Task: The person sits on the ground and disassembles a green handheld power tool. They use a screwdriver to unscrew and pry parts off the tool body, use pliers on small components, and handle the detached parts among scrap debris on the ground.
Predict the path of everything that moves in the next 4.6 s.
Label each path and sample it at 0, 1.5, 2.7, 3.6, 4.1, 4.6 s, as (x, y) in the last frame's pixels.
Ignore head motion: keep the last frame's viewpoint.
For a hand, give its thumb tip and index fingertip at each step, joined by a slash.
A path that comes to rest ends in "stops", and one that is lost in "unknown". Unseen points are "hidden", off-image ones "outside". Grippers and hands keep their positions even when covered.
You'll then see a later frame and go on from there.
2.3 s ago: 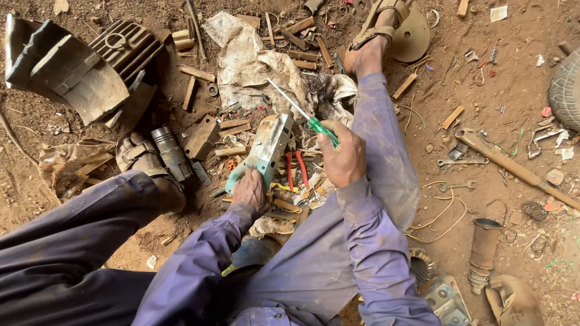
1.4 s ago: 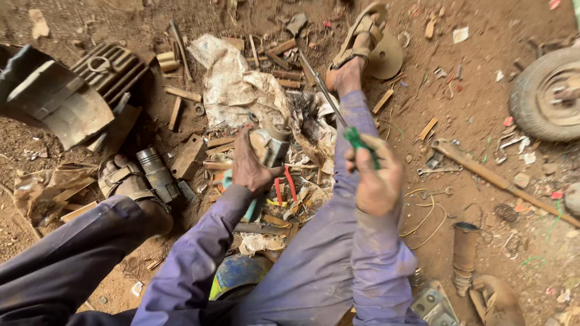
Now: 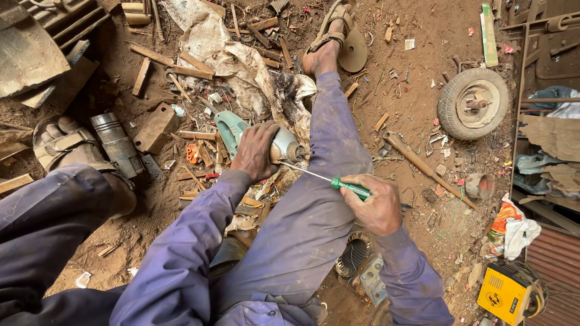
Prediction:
teal and silver power drill: (256, 140) (258, 148) (261, 119) (311, 117) stops
green-handled screwdriver: (326, 179) (350, 178) (285, 152) (329, 140) (329, 149) (321, 160)
left hand: (275, 162)/(276, 124) (279, 173)/(290, 134) (269, 92)/(280, 102) (301, 125)/(308, 125) (308, 140)/(305, 138) (306, 149)/(297, 149)
right hand: (343, 188)/(344, 178) (364, 191)/(363, 175) (294, 154)/(282, 154) (336, 149)/(334, 137) (333, 155)/(334, 142) (328, 160)/(326, 169)

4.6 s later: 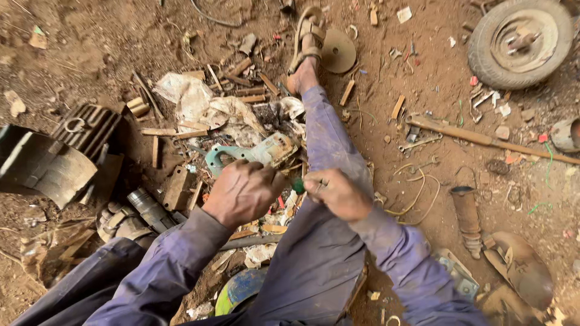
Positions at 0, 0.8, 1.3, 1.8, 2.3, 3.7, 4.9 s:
teal and silver power drill: (254, 155) (246, 164) (259, 189) (257, 188) (256, 189) (253, 187) (251, 185)
green-handled screwdriver: (295, 185) (353, 121) (351, 192) (317, 229) (314, 221) (321, 207) (314, 204)
left hand: (273, 181)/(267, 182) (277, 158)/(279, 132) (280, 208)/(279, 171) (283, 206)/(285, 173) stops
right hand: (301, 183)/(304, 192) (363, 143)/(358, 143) (372, 205)/(372, 192) (336, 241)/(333, 225) (330, 231)/(328, 217) (334, 212)/(350, 216) (328, 215)/(342, 208)

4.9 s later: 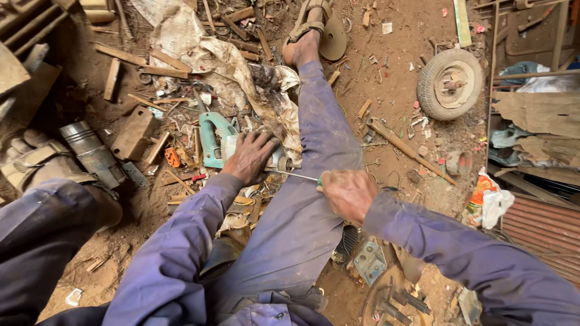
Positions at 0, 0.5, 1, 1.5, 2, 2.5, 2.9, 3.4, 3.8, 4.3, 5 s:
teal and silver power drill: (240, 146) (239, 145) (236, 144) (236, 144) (236, 146) (229, 137) (228, 139) (231, 138) (231, 146) (230, 152) (235, 156)
green-handled screwdriver: (308, 177) (308, 180) (310, 183) (310, 175) (311, 183) (318, 180) (341, 159) (303, 143) (286, 161) (285, 153) (300, 176)
left hand: (265, 174)/(276, 138) (264, 176)/(276, 138) (265, 170)/(277, 139) (266, 172)/(278, 141) (268, 164)/(275, 152) (263, 159)/(271, 141) (257, 170)/(270, 137) (255, 169)/(267, 130) (230, 172)/(215, 134) (234, 156)/(241, 150) (248, 161)/(253, 158)
right hand: (321, 189)/(335, 184) (320, 183)/(328, 198) (320, 192)/(338, 199) (322, 185)/(337, 184) (320, 189)/(341, 201) (330, 188)/(349, 194) (329, 168)/(330, 168) (286, 171)/(293, 165) (275, 173)/(280, 167) (281, 184)/(286, 186) (315, 189)/(314, 181)

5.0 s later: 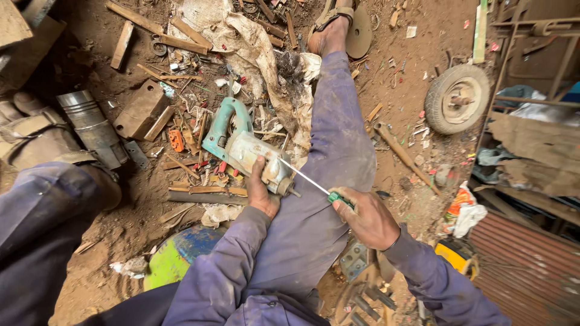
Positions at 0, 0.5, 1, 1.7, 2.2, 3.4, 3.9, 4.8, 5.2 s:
green-handled screwdriver: (319, 187) (322, 185) (323, 185) (324, 185) (324, 185) (326, 180) (328, 181) (331, 176) (321, 184)
left hand: (259, 157)/(262, 152) (260, 158)/(259, 154) (260, 158)/(259, 154) (260, 158)/(260, 154) (260, 157)/(262, 155) (264, 149)/(248, 152) (266, 151)/(247, 154) (266, 148)/(251, 152) (257, 148)/(258, 146)
right hand: (334, 203)/(332, 192) (335, 200)/(336, 193) (336, 199)/(337, 199) (337, 199)/(336, 203) (339, 197)/(335, 202) (341, 185)/(337, 203) (339, 187)/(352, 206) (343, 191)/(356, 190) (331, 198)/(344, 206)

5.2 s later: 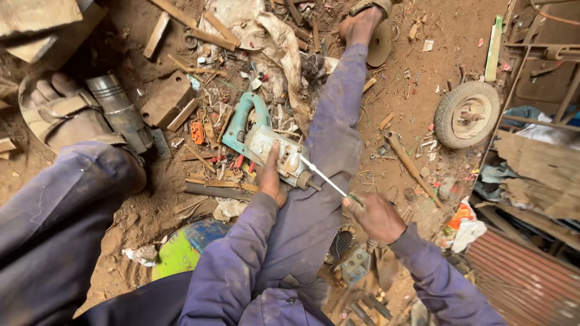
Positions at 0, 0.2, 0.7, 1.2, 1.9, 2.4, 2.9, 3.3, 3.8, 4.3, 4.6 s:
teal and silver power drill: (263, 143) (262, 142) (262, 140) (248, 98) (261, 121) (253, 124) (285, 126) (279, 124) (245, 126) (239, 132) (239, 135)
green-handled screwdriver: (335, 187) (331, 192) (311, 210) (318, 198) (318, 194) (316, 193) (330, 226) (331, 245) (283, 165) (282, 143) (274, 144)
left hand: (274, 147)/(274, 145) (267, 143)/(278, 143) (257, 133)/(260, 129) (260, 125)/(247, 95) (268, 147)/(249, 115) (254, 150)/(230, 120) (283, 147)/(268, 105) (271, 144)/(255, 114) (244, 141)/(222, 118) (243, 165)/(210, 134) (242, 171)/(210, 137)
right hand: (345, 201)/(357, 210) (343, 210)/(348, 213) (318, 229)/(313, 232) (321, 224)/(311, 222) (321, 216)/(312, 213) (321, 214)/(312, 213) (332, 250)/(323, 244) (336, 268)/(330, 253) (296, 176)/(298, 169) (295, 161)/(296, 148) (285, 158)/(286, 144)

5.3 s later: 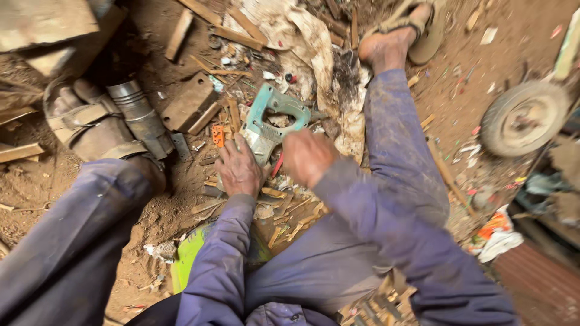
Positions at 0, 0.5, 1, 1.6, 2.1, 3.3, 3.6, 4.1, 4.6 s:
teal and silver power drill: (267, 131) (273, 128) (275, 129) (270, 124) (258, 103) (266, 146) stops
green-handled screwdriver: (294, 138) (294, 125) hidden hidden hidden hidden hidden hidden hidden
left hand: (270, 169)/(234, 135) (270, 160)/(241, 132) (260, 154)/(241, 130) (273, 160)/(241, 131) (254, 114)/(251, 105) (260, 94)/(221, 94) (225, 76)/(212, 79) (249, 100)/(259, 78) (257, 108)/(242, 107)
right hand: (290, 149)/(293, 148) (288, 124)/(308, 124) (299, 128)/(304, 127) (291, 127)/(299, 125) (257, 118)/(258, 94) (268, 103)/(272, 91) (243, 106)/(255, 88) (252, 96)/(252, 86) (248, 105)/(249, 95)

